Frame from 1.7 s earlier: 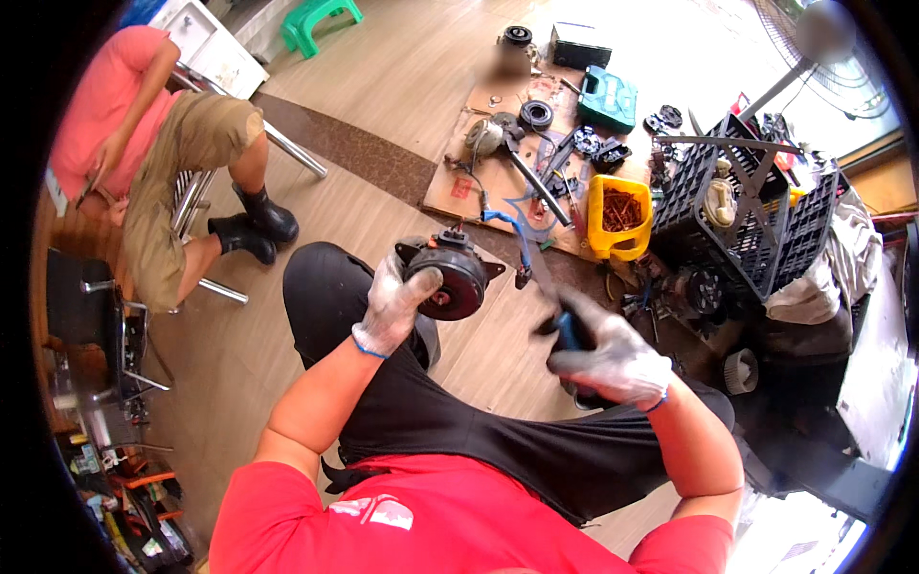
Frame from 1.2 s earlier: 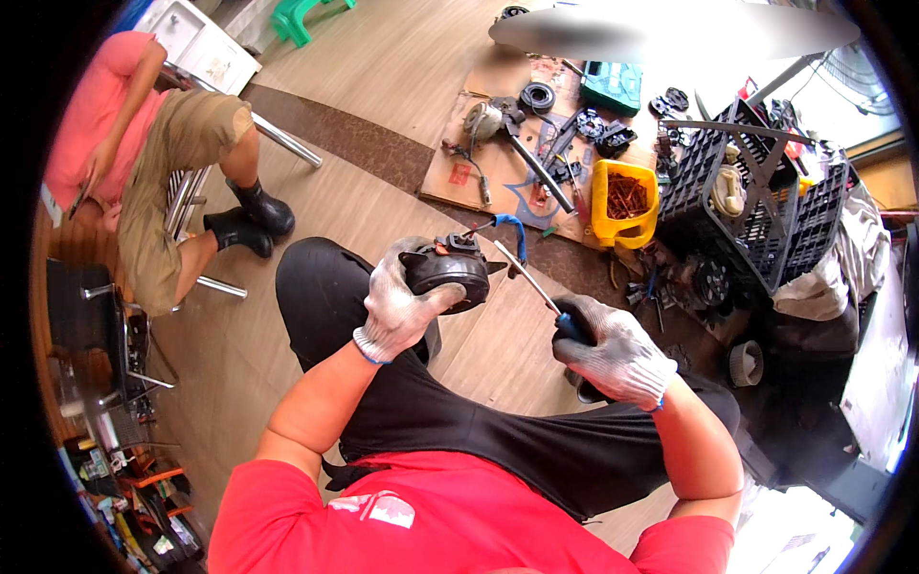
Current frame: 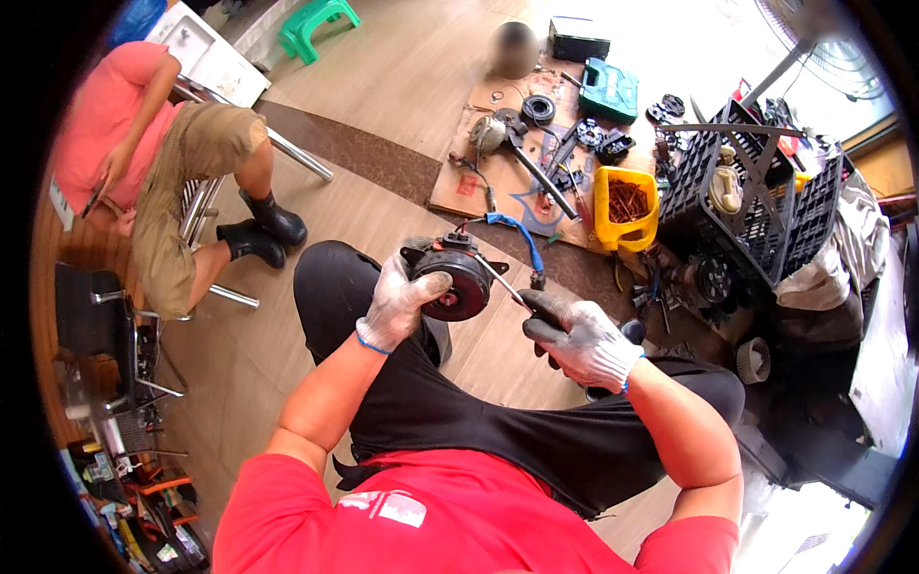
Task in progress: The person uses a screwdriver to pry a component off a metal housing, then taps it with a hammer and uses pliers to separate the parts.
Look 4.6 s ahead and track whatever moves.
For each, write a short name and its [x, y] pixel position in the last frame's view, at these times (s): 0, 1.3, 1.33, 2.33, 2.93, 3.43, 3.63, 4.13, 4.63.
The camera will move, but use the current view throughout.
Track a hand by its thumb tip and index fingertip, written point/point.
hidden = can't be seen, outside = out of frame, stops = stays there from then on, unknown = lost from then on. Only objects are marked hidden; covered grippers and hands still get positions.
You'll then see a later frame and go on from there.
round metal motor with blue cable: [454, 283] [438, 271] [437, 272] [453, 257] [457, 266] [456, 264] [456, 264] [460, 281] [464, 273]
blue-handled flat screwdriver: [534, 311] [532, 291] [527, 292] [527, 255] [554, 286] [526, 281] [530, 279] [553, 282] [560, 284]
left hand: [445, 274]/[453, 243] [420, 261]/[438, 237] [419, 259]/[436, 236] [433, 234]/[447, 227] [435, 242]/[455, 232] [434, 236]/[458, 228] [436, 238]/[460, 230] [444, 252]/[466, 246] [455, 254]/[461, 240]
right hand: [526, 326]/[517, 299] [544, 314]/[538, 287] [539, 312]/[535, 285] [524, 276]/[524, 263] [566, 307]/[561, 289] [531, 301]/[532, 286] [537, 294]/[532, 298] [564, 303]/[558, 280] [570, 304]/[565, 283]

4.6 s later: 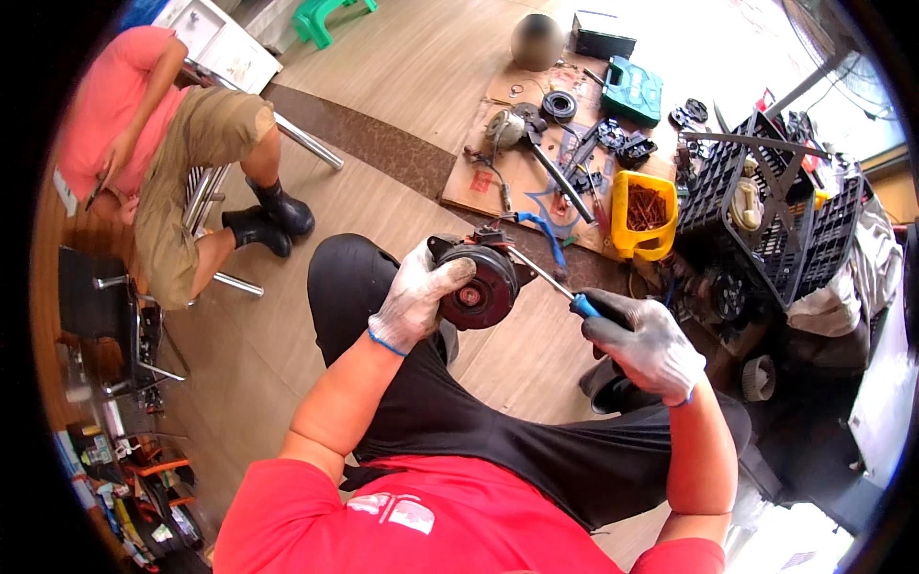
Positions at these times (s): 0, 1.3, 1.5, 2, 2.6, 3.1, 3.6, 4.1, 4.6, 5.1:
round metal motor with blue cable: [478, 284] [478, 280] [478, 277] [478, 275] [478, 255] [493, 257] [494, 260] [484, 243] [490, 267] [492, 276]
blue-handled flat screwdriver: [577, 303] [588, 310] [587, 309] [568, 310] [538, 301] [560, 305] [551, 298] [517, 280] [561, 291] [588, 297]
left hand: [470, 265]/[476, 248] [497, 298]/[468, 252] [498, 298]/[468, 251] [499, 294]/[462, 251] [497, 269]/[464, 241] [511, 275]/[478, 243] [509, 280]/[477, 250] [495, 253]/[464, 234] [509, 274]/[478, 241] [506, 284]/[486, 247]
right hand: [587, 326]/[582, 301] [600, 335]/[593, 301] [598, 334]/[591, 300] [576, 330]/[574, 301] [545, 324]/[550, 289] [565, 329]/[567, 292] [555, 317]/[558, 285] [519, 296]/[526, 269] [568, 307]/[565, 280] [596, 317]/[587, 291]

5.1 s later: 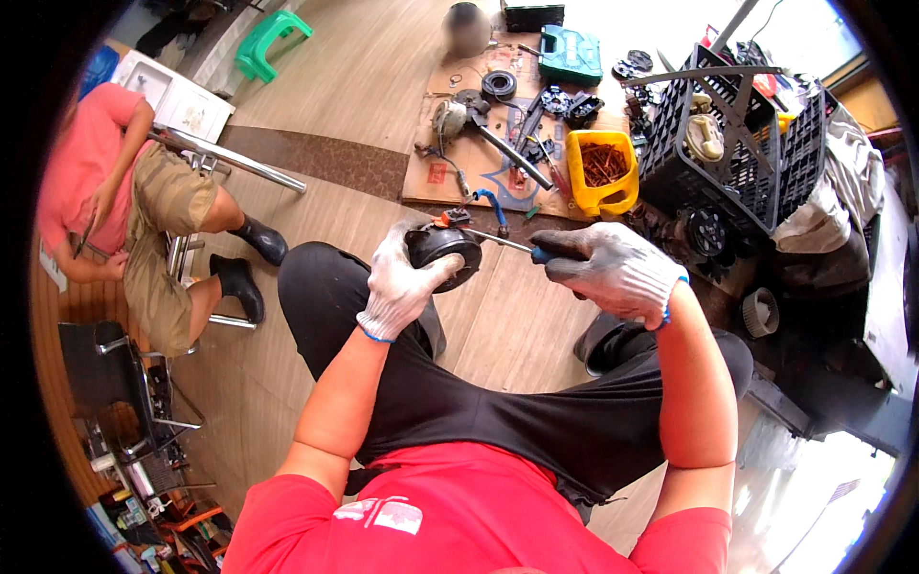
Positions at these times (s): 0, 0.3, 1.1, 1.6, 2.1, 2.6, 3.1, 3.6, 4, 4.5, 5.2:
round metal motor with blue cable: [444, 255] [429, 254] [438, 252] [433, 254] [429, 261] [405, 271] [421, 303] [415, 330] [412, 323] [409, 318] [430, 271]
blue-handled flat screwdriver: [537, 254] [502, 267] [487, 271] [498, 257] [508, 241] [509, 241] [477, 280] [503, 264] [498, 260] [522, 277] [490, 240]
left hand: [457, 260]/[433, 230] [438, 254]/[417, 228] [453, 246]/[420, 230] [426, 234]/[422, 228] [391, 231]/[416, 225] [383, 233]/[440, 227] [401, 241]/[463, 239] [410, 282]/[483, 290] [405, 276]/[476, 281] [387, 274]/[456, 264] [450, 271]/[463, 230]
right hand: [547, 271]/[537, 249] [506, 282]/[507, 254] [488, 291]/[490, 284] [503, 281]/[509, 286] [517, 259]/[518, 268] [521, 262]/[521, 265] [492, 306]/[487, 262] [521, 270]/[512, 265] [519, 267]/[513, 266] [546, 289]/[530, 271] [468, 280]/[492, 246]

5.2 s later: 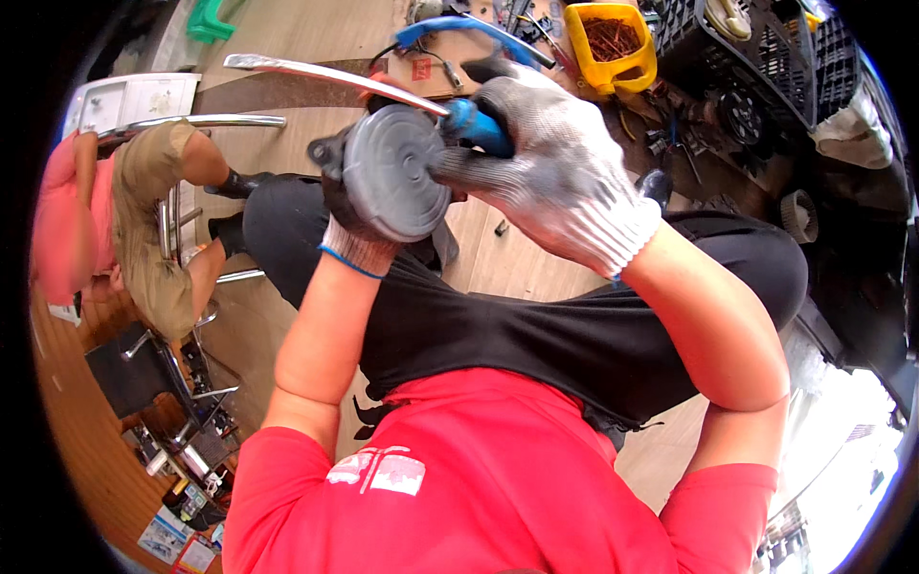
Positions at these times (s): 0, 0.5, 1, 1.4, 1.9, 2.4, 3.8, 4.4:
round metal motor with blue cable: [395, 172] [439, 146] [398, 163] [213, 77] [235, 86] hidden [340, 27] [367, 55]
blue-handled flat screwdriver: [459, 118] [484, 77] [429, 102] [556, 90] [489, 230] [486, 204] [543, 16] [548, 28]
left hand: [423, 168]/[437, 116] [308, 127]/[409, 90] [342, 131]/[397, 119] [156, 118]/[207, 55] [174, 109]/[241, 46] [280, 48]/[337, 29] [365, 4]/[395, 6] [344, 45]/[377, 35]
right hand: [437, 174]/[464, 125] [441, 101]/[446, 104] [398, 135]/[416, 128] [533, 108]/[547, 116] [497, 226]/[500, 225] [497, 207]/[500, 203] [561, 97]/[560, 51] [587, 74]/[586, 70]

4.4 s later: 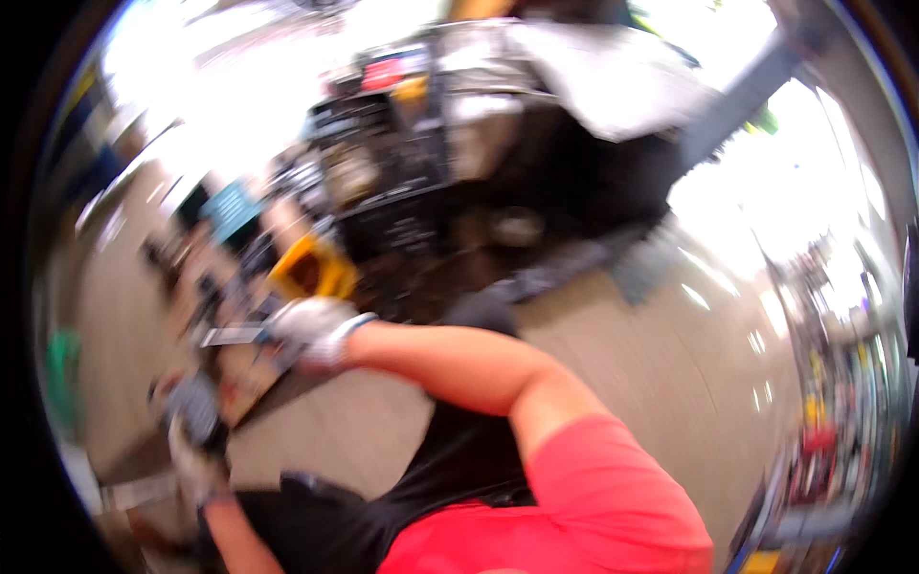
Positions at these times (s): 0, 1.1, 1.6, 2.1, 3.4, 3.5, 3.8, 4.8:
round metal motor with blue cable: [194, 409] [227, 449] [240, 446] [252, 447] [246, 440] [246, 440] [241, 433] [241, 434]
blue-handled flat screwdriver: [263, 336] [277, 367] [283, 392] [292, 392] [289, 409] [289, 410] [280, 405] [280, 405]
left hand: [178, 408]/[190, 391] [206, 447]/[205, 424] [221, 442]/[211, 420] [257, 452]/[232, 425] [253, 441]/[223, 420] [253, 442]/[224, 421] [245, 434]/[215, 417] [246, 434]/[217, 418]
right hand: [298, 346]/[297, 342] [281, 372]/[291, 381] [290, 396]/[292, 398] [300, 397]/[298, 385] [293, 407]/[305, 405] [295, 407]/[306, 404] [289, 404]/[296, 393] [288, 403]/[301, 394]

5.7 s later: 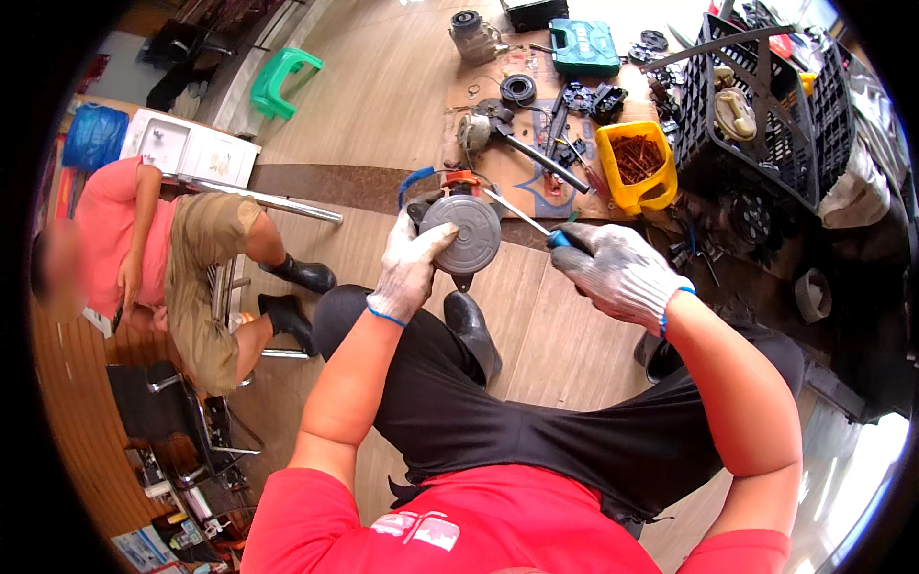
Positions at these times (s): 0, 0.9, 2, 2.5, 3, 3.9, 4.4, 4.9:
round metal motor with blue cable: [459, 234] [445, 252] [458, 270] [460, 280] [450, 261] [480, 236] [475, 265] [462, 244]
blue-handled flat screwdriver: [554, 238] [564, 243] [572, 272] [570, 281] [557, 276] [581, 251] [588, 273] [570, 264]
left hand: [451, 228]/[443, 199] [405, 220]/[437, 212] [440, 251]/[463, 232] [443, 259]/[467, 241] [441, 242]/[456, 220] [456, 217]/[469, 195] [464, 244]/[476, 226] [425, 218]/[464, 201]
right hand: [560, 253]/[571, 258] [571, 264]/[574, 251] [576, 289]/[584, 269] [570, 294]/[578, 289] [561, 298]/[571, 305] [595, 277]/[591, 269] [598, 290]/[604, 279] [567, 299]/[579, 293]

